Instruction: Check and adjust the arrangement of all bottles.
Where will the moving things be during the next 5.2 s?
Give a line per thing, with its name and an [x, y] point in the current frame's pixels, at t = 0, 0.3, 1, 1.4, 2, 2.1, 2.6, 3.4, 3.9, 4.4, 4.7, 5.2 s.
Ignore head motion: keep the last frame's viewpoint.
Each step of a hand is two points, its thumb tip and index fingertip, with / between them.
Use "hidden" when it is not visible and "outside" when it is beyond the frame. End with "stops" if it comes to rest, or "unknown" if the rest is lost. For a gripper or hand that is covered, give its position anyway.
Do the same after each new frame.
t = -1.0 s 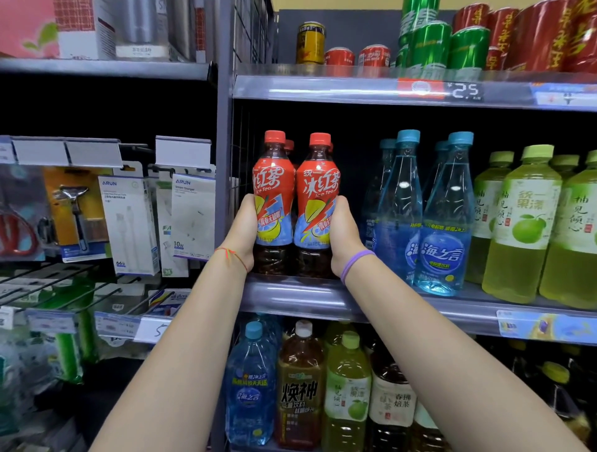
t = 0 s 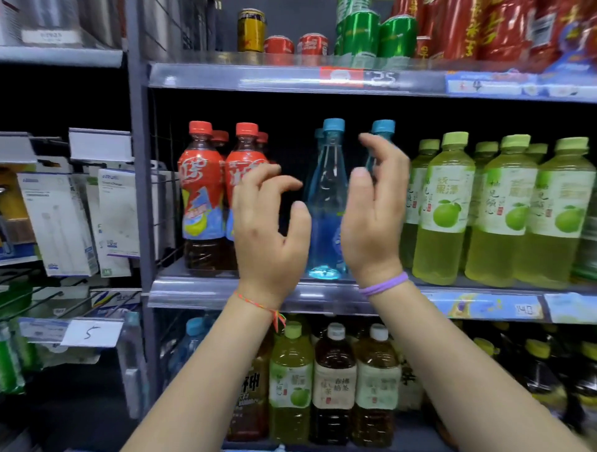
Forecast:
blue drink bottle: [378, 163] [373, 208] [367, 207] stops
green plum drink bottle: [502, 212] [502, 212] [502, 212] [502, 212] [502, 212] [502, 212] [481, 211] [464, 213] [471, 211] [489, 210] stops
green plum drink bottle: [556, 214] [556, 214] [556, 214] [556, 214] [556, 214] [556, 214] [556, 214] [556, 214] [556, 214] [564, 203] [524, 215] [513, 212]
left hand: [296, 201]/[293, 180] [308, 177]/[311, 193] [326, 186]/[349, 201] [310, 192]/[332, 201] [454, 204]/[427, 187] [437, 197]/[434, 197] [418, 192]/[443, 200] [433, 188]/[460, 196] [413, 193]/[435, 199] outside/[594, 181] [538, 187]/[546, 194] outside/[568, 191]
right hand: [364, 168]/[365, 141] [401, 188]/[385, 193] [379, 201]/[359, 213] [385, 197]/[363, 205] [539, 195]/[553, 179] [536, 199]/[532, 190] [521, 204]/[479, 212] [482, 205]/[458, 210] [490, 205]/[461, 212] [596, 197]/[561, 190] [565, 202]/[513, 208] [560, 192]/[498, 209]

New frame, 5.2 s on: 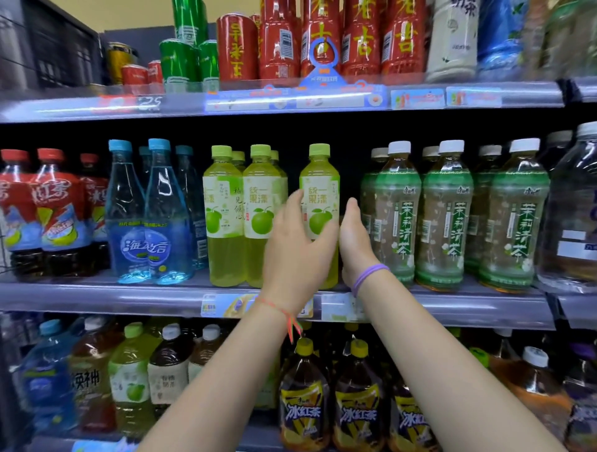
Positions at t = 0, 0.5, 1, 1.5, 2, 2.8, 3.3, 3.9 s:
green plum drink bottle: [320, 215] [305, 217] stops
jasmine tea bottle with white cap: [397, 214] [397, 214] [397, 214] [394, 216] [379, 216] [387, 216] [387, 216] [366, 217]
jasmine tea bottle with white cap: [445, 216] [445, 216] [445, 216] [450, 216] [442, 217] outside stops
jasmine tea bottle with white cap: [514, 216] [514, 216] [514, 216] [514, 216] [514, 216] [514, 216] [504, 217] [478, 218]
left hand: [328, 216]/[316, 195] [260, 216]/[206, 186] [277, 218]/[274, 203] [391, 182]/[370, 194] [367, 189]/[395, 204] [474, 212]/[461, 166] [467, 221]/[447, 174] [349, 190]/[352, 197]
right hand: [347, 194]/[315, 212] [318, 212]/[299, 220] [330, 193]/[326, 178] [474, 182]/[464, 181] [454, 197]/[436, 207] [553, 180]/[561, 159] [532, 191]/[480, 205] [478, 199]/[463, 214]

